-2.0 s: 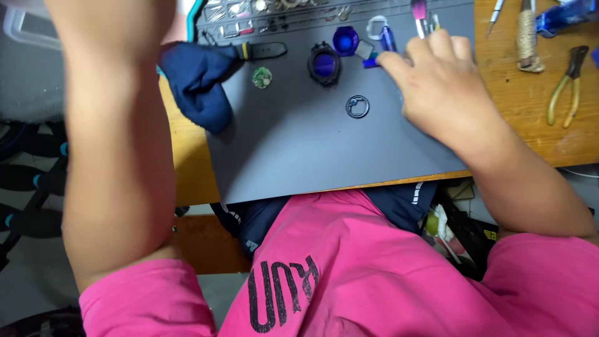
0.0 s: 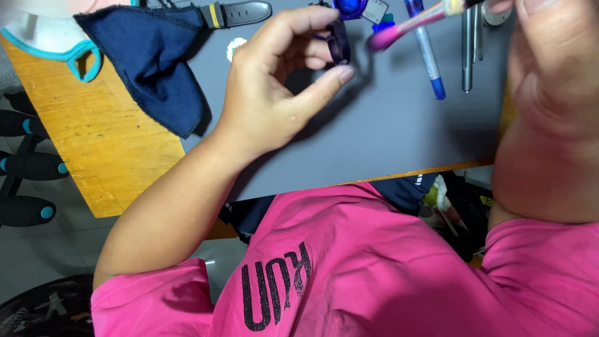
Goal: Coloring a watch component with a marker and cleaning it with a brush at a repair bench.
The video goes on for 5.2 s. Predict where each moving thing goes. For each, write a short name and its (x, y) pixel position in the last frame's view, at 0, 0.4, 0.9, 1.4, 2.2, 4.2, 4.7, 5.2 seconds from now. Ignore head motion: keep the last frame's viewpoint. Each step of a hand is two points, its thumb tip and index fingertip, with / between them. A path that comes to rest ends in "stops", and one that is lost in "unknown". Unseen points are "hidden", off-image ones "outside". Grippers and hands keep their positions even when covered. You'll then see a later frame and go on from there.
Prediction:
dark watch dial ring: (338, 42) (343, 77) (339, 83) (340, 86) (352, 93) (323, 75) (334, 80) (343, 72)
pink-bristled brush with black handle: hidden (424, 26) (400, 38) (407, 55) (431, 39) (366, 35) stops
blue and silver marker: (427, 51) (427, 51) (427, 51) (427, 51) (427, 51) hidden hidden (496, 87)
left hand: (350, 74)/(334, 17) (354, 93)/(344, 53) (347, 91)/(338, 56) (348, 92)/(340, 54) (350, 100)/(349, 52) (309, 90)/(331, 38) (327, 101)/(334, 39) (348, 85)/(335, 32)

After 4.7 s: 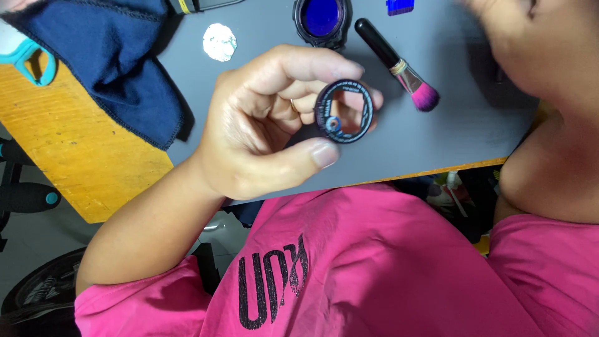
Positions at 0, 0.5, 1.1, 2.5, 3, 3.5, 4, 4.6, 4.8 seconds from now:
dark watch dial ring: (343, 111) (355, 104) (365, 111) (362, 118) (361, 116) (362, 116) (363, 119) stops
blue and silver marker: hidden (536, 71) (510, 66) (501, 115) (498, 116) (499, 118) (498, 115) (492, 118) (488, 117)
left hand: (335, 152)/(346, 70) (363, 133)/(347, 65) (368, 134)/(352, 74) (368, 143)/(347, 83) (367, 140)/(345, 80) (365, 140)/(349, 82) (359, 139)/(351, 85) (353, 141)/(360, 88) (352, 139)/(361, 89)
right hand: outside/(519, 30) (513, 53)/(503, 65) (496, 81)/(461, 52) (409, 123)/(426, 93) (407, 123)/(412, 95) (404, 126)/(414, 100) (412, 127)/(417, 103) stops

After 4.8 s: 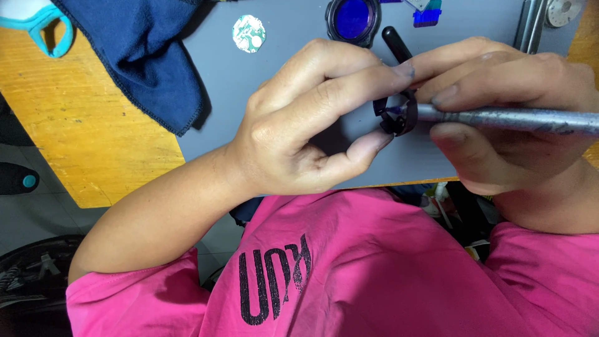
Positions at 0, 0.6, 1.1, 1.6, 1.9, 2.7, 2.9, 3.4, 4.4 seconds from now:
dark watch dial ring: (396, 111) (403, 107) (406, 110) (400, 98) (398, 103) (407, 112) (408, 115) (407, 115) (406, 122)
blue and silver marker: (515, 119) (549, 81) (498, 86) (537, 86) (521, 102) (562, 110) (575, 118) (567, 117) (561, 109)
left hand: (384, 129)/(400, 77) (389, 118)/(406, 71) (403, 128)/(411, 65) (392, 112)/(399, 56) (386, 117)/(400, 63) (403, 130)/(407, 69) (403, 134)/(406, 73) (402, 134)/(408, 74) (394, 132)/(413, 88)
right hand: (433, 125)/(441, 101) (470, 107)/(503, 39) (412, 150)/(464, 44) (513, 88)/(490, 57) (453, 113)/(444, 81) (465, 113)/(461, 83) (456, 116)/(455, 93) (462, 125)/(455, 95) (470, 124)/(467, 92)

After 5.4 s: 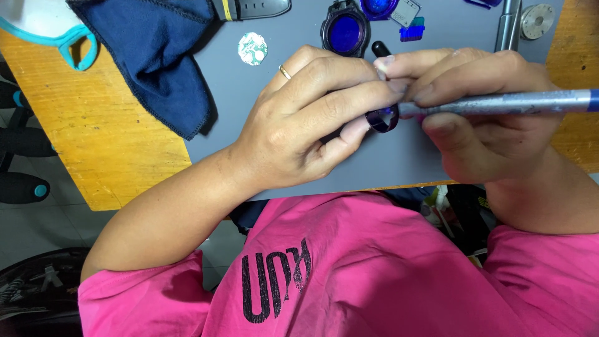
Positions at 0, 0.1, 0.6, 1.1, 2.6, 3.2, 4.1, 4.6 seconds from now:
dark watch dial ring: (383, 115) (383, 115) (378, 115) (387, 115) (381, 102) stops
blue and silver marker: (501, 104) (502, 105) (496, 104) (466, 82) (497, 106) (492, 112) stops
left hand: (367, 111)/(394, 89) (366, 112)/(391, 90) (362, 114)/(389, 88) (364, 95)/(404, 99) (386, 119)/(377, 67) (383, 118)/(375, 68) (376, 117)/(380, 73) (372, 117)/(379, 76)
right hand: (435, 116)/(429, 93) (434, 119)/(432, 94) (432, 118)/(422, 99) (404, 160)/(430, 51) (445, 118)/(433, 93) (438, 121)/(427, 99) (434, 120)/(424, 102) (439, 124)/(427, 104)

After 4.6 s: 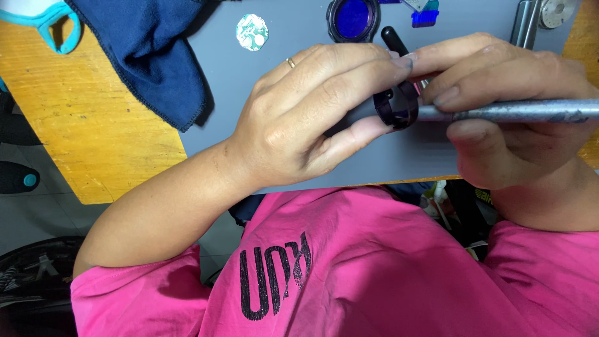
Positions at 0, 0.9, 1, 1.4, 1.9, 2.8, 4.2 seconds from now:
dark watch dial ring: (397, 105) (411, 116) (413, 118) (414, 108) (408, 105) (401, 105) (403, 109)
blue and silver marker: (519, 111) (568, 74) (515, 81) (509, 87) (552, 57) (511, 113) (509, 113)
left hand: (388, 117)/(397, 70) (393, 88)/(430, 88) (405, 96)/(433, 97) (397, 125)/(411, 61) (389, 107)/(411, 66) (391, 116)/(398, 70) (381, 111)/(408, 80)
right hand: (460, 125)/(446, 102) (523, 68)/(516, 34) (443, 156)/(472, 43) (410, 148)/(481, 50) (586, 79)/(530, 39) (439, 115)/(445, 89) (445, 118)/(445, 97)

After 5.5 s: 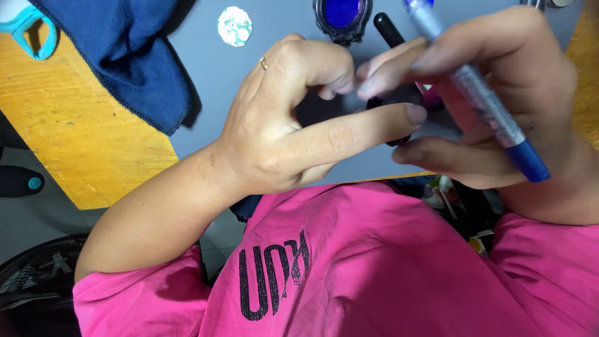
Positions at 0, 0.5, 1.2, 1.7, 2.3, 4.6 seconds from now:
dark watch dial ring: (391, 122) (399, 119) (386, 101) (390, 103) (389, 103) (395, 78)
blue and silver marker: (479, 94) (511, 93) (500, 110) (503, 143) (514, 106) (481, 119)
small blue rectangular watch part: (418, 6) (418, 6) (418, 6) (418, 6) (418, 6) (397, 57)
left hand: (394, 113)/(401, 110) (379, 122)/(393, 75) (378, 98)/(371, 77) (376, 138)/(356, 78) (373, 131)/(352, 87) (392, 99)/(396, 46)
right hand: (406, 157)/(440, 61) (400, 157)/(470, 59) (397, 129)/(460, 98) (428, 117)/(448, 144) (420, 104)/(465, 114) (394, 92)/(432, 87)

